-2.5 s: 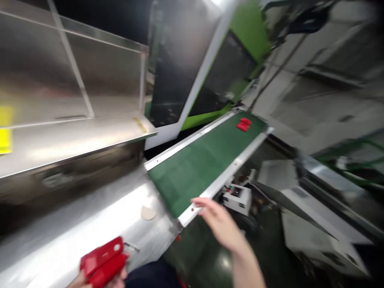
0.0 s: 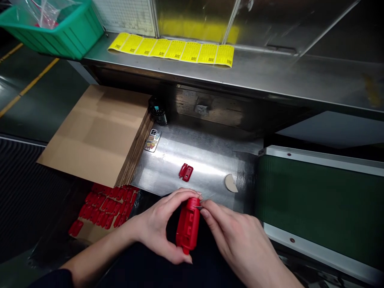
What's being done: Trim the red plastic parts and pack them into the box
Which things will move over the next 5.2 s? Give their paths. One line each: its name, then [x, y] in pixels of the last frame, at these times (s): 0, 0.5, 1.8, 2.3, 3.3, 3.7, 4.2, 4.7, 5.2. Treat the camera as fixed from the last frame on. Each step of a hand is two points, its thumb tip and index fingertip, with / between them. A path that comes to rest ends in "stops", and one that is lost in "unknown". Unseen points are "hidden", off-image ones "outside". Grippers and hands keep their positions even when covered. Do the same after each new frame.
red plastic housing part: [188, 225] [193, 230] [199, 218] [203, 214] [206, 219] [206, 220] [205, 223] [206, 221] [203, 223]
slim metal trimming knife: [201, 207] [204, 213] [222, 195] [235, 199] [236, 201] [230, 214] [221, 212] [233, 211] [224, 210]
left hand: [189, 267]/[199, 195] [191, 270]/[208, 201] [199, 243]/[209, 198] [206, 236]/[213, 192] [209, 242]/[222, 198] [207, 241]/[220, 200] [202, 244]/[217, 201] [206, 244]/[218, 199] [206, 251]/[219, 205]
right hand: [203, 212]/[199, 215] [208, 214]/[214, 231] [222, 197]/[222, 201] [224, 197]/[221, 194] [229, 194]/[227, 205] [219, 209]/[216, 209] [220, 210]/[217, 212] [221, 208]/[221, 209] [214, 207]/[215, 216]

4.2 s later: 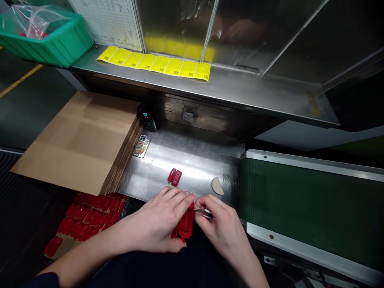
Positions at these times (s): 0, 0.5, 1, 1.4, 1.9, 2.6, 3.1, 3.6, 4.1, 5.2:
red plastic housing part: [186, 222] [187, 220] [184, 222] [187, 223] [186, 223] [187, 223] [185, 214] [171, 221] [169, 216] [175, 219]
slim metal trimming knife: [205, 213] [215, 211] [209, 214] [225, 222] [218, 228] [215, 224] [219, 217] [205, 217] [198, 207] [203, 194]
left hand: [183, 243]/[198, 200] [186, 243]/[198, 198] [186, 249]/[198, 203] [188, 248]/[200, 201] [188, 250]/[200, 201] [188, 248]/[202, 203] [183, 249]/[187, 190] [151, 253]/[178, 193] [149, 238]/[178, 191] [157, 238]/[183, 191]
right hand: [200, 209]/[197, 211] [200, 206]/[201, 208] [194, 206]/[195, 214] [204, 208]/[205, 212] [198, 212]/[195, 212] [197, 213]/[201, 220] [219, 196]/[207, 197] [202, 216]/[194, 220] [196, 209]/[191, 216] [197, 193]/[198, 193]

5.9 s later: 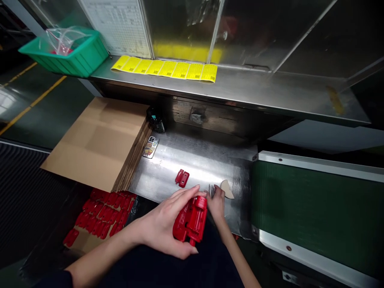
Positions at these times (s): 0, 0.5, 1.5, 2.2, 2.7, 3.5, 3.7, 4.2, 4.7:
red plastic housing part: [192, 218] [186, 209] [176, 213] [169, 182] [173, 176] [176, 176] [175, 176] [177, 173] [177, 171]
slim metal trimming knife: [211, 192] [212, 201] [212, 201] hidden hidden hidden hidden hidden hidden
left hand: [192, 258]/[200, 187] [190, 237]/[191, 182] [172, 255]/[179, 190] [159, 176]/[176, 170] [164, 170]/[173, 168] [167, 168]/[180, 168] [162, 168]/[180, 167] [166, 166]/[179, 164] [168, 165]/[181, 162]
right hand: [207, 190]/[212, 185] [215, 193]/[218, 191] unknown

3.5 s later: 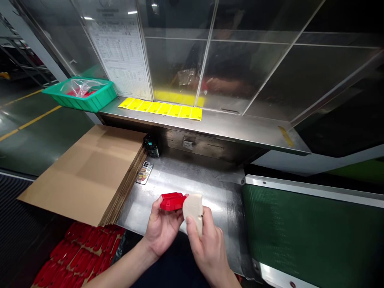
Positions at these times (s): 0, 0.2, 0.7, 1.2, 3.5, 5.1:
red plastic housing part: [172, 202] [172, 201] [173, 198] [173, 197] [174, 221] outside
beige half-round pad: [193, 211] [199, 209] [195, 206] [191, 206] [209, 206] hidden
left hand: [164, 194]/[176, 193] [160, 193]/[176, 193] [163, 191]/[175, 189] [165, 191]/[176, 188] [155, 217]/[175, 205] outside
right hand: [192, 215]/[193, 214] [197, 211]/[198, 213] [193, 208]/[194, 209] [189, 208]/[189, 208] [211, 210]/[212, 209] [135, 205]/[142, 204]

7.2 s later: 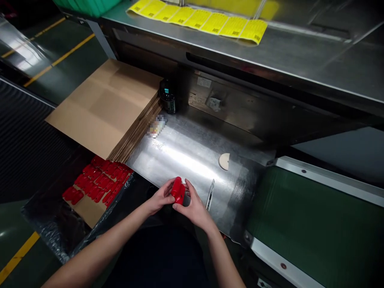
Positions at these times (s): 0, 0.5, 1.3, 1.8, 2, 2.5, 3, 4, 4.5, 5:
red plastic housing part: [178, 191] [156, 207] [95, 257] [99, 249] [99, 249] [100, 260] [101, 262] [133, 226] [131, 230] [134, 213]
slim metal trimming knife: [211, 195] [209, 194] [81, 232] [75, 227] [78, 228] [74, 245] [91, 251] [78, 245] [71, 249] [89, 250]
left hand: [175, 199]/[179, 179] [145, 234]/[157, 190] outside/[86, 221] outside/[89, 211] outside/[91, 210] outside/[96, 224] outside/[95, 230] [118, 272]/[120, 201] [118, 267]/[120, 205] [123, 254]/[135, 205]
right hand: [174, 206]/[185, 180] [207, 184]/[214, 182] [90, 236]/[100, 256] [91, 229]/[95, 247] [93, 233]/[97, 249] [92, 247]/[103, 266] [120, 216]/[129, 229] [106, 225]/[120, 216] [105, 227]/[116, 224] [106, 242]/[113, 240]

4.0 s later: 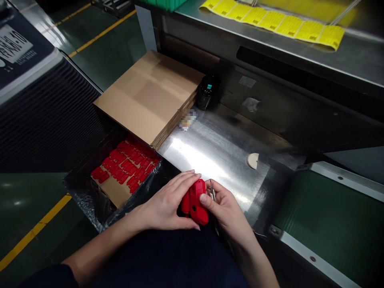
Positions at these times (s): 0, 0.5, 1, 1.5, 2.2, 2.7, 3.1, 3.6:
red plastic housing part: [196, 202] [194, 204] [191, 193] [197, 199] [206, 201] [195, 198] [191, 200] [189, 200]
slim metal trimming knife: [213, 198] [214, 199] [206, 206] [231, 183] [238, 183] stops
beige half-round pad: [253, 160] [253, 160] [253, 160] [253, 160] [253, 160] [229, 175] [214, 195] [211, 204]
left hand: [199, 233]/[203, 176] [195, 229]/[203, 180] [199, 221]/[199, 184] [209, 233]/[205, 190] [217, 227]/[215, 186] [209, 231]/[205, 186] [194, 220]/[200, 180] [184, 215]/[194, 178]
right hand: [199, 193]/[197, 190] [201, 194]/[197, 195] [189, 208]/[190, 208] [223, 179]/[225, 179] [252, 156]/[254, 158] [227, 170]/[225, 172] [216, 184]/[208, 196] [210, 196]/[203, 204]

